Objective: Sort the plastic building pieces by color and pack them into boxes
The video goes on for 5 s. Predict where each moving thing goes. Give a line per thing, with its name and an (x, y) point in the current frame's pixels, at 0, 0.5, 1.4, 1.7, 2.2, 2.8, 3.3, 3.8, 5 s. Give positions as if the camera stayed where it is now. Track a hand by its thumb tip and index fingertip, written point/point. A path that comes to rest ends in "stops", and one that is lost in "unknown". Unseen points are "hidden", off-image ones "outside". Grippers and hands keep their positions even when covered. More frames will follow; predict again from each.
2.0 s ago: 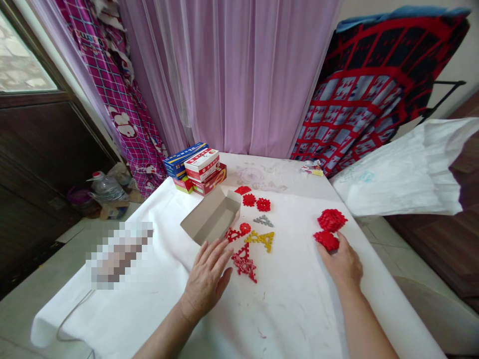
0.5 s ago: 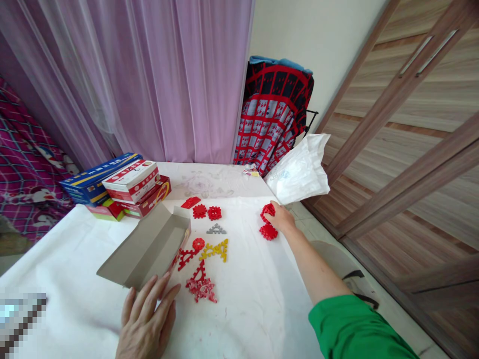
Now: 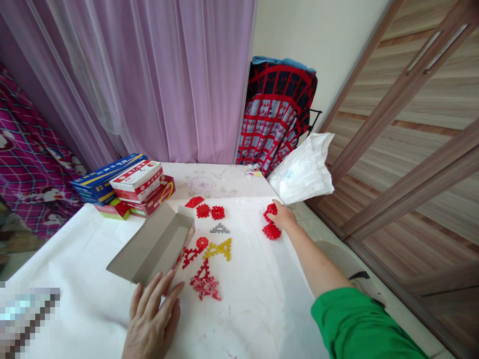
stack of red plastic pieces: (272, 209) (245, 201) (177, 223) (177, 236) stops
stack of red plastic pieces: (268, 217) (268, 217) (268, 217) (268, 217) (268, 217) (268, 214) (259, 204) (163, 245) (154, 272)
right hand: (269, 214)/(273, 201) (240, 208)/(241, 192) (174, 236)/(168, 211) (187, 224)/(181, 210) (272, 209)/(272, 205) (267, 221)/(271, 208) (255, 210)/(258, 196) (163, 263)/(158, 227) (272, 239)/(276, 221)

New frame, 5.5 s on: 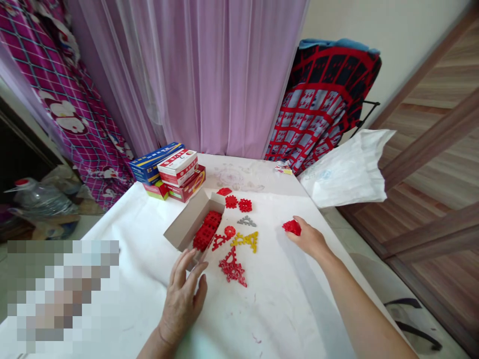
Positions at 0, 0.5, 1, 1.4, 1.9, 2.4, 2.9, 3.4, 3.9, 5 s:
stack of red plastic pieces: (292, 227) (204, 229) (202, 233) (199, 233) (198, 236) (201, 235) (204, 230) stops
yellow plastic triangle: (253, 240) (253, 240) (253, 240) (253, 240) (253, 240) (253, 240) (253, 240) (260, 243) (193, 245) (210, 218)
left hand: (199, 275)/(207, 264) (185, 276)/(194, 269) (186, 278)/(195, 272) (189, 277)/(197, 272) (190, 277)/(198, 271) (190, 278)/(198, 272) (192, 271)/(198, 255) (188, 269)/(197, 258) stops
right hand: (288, 231)/(292, 218) (200, 241)/(199, 212) (224, 220)/(219, 216) (204, 238)/(199, 242) (204, 239)/(195, 242) (205, 235)/(197, 239) (255, 228)/(250, 225) (266, 243)/(264, 241) (201, 240)/(201, 242) (214, 219)/(215, 222)

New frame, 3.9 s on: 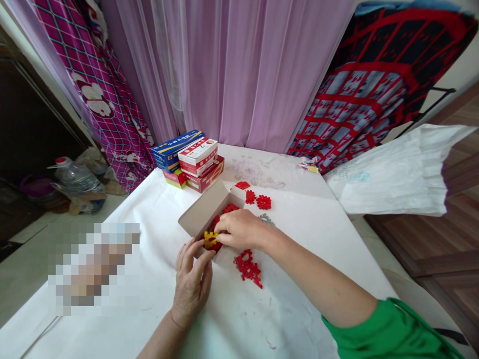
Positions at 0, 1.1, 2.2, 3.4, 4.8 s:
yellow plastic triangle: (211, 238) (229, 212) (274, 234) stops
small stack of red square pieces: (263, 201) (263, 201) (263, 199) (232, 208) (232, 208)
small stack of red square pieces: (250, 196) (250, 196) (250, 196) (250, 196) (239, 202)
right hand: (219, 235)/(218, 236) (234, 214)/(233, 217) (264, 208)/(258, 192) (264, 190)/(259, 189) (235, 210)/(236, 196)

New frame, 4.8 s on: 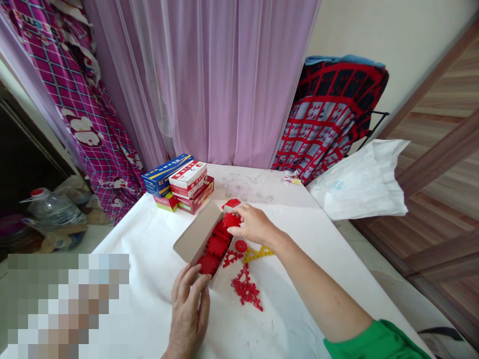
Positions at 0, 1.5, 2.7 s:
small stack of red square pieces: (231, 221) (214, 248) (220, 239)
right hand: (228, 230)/(228, 215) (210, 263)/(215, 244) (256, 295)/(251, 283)

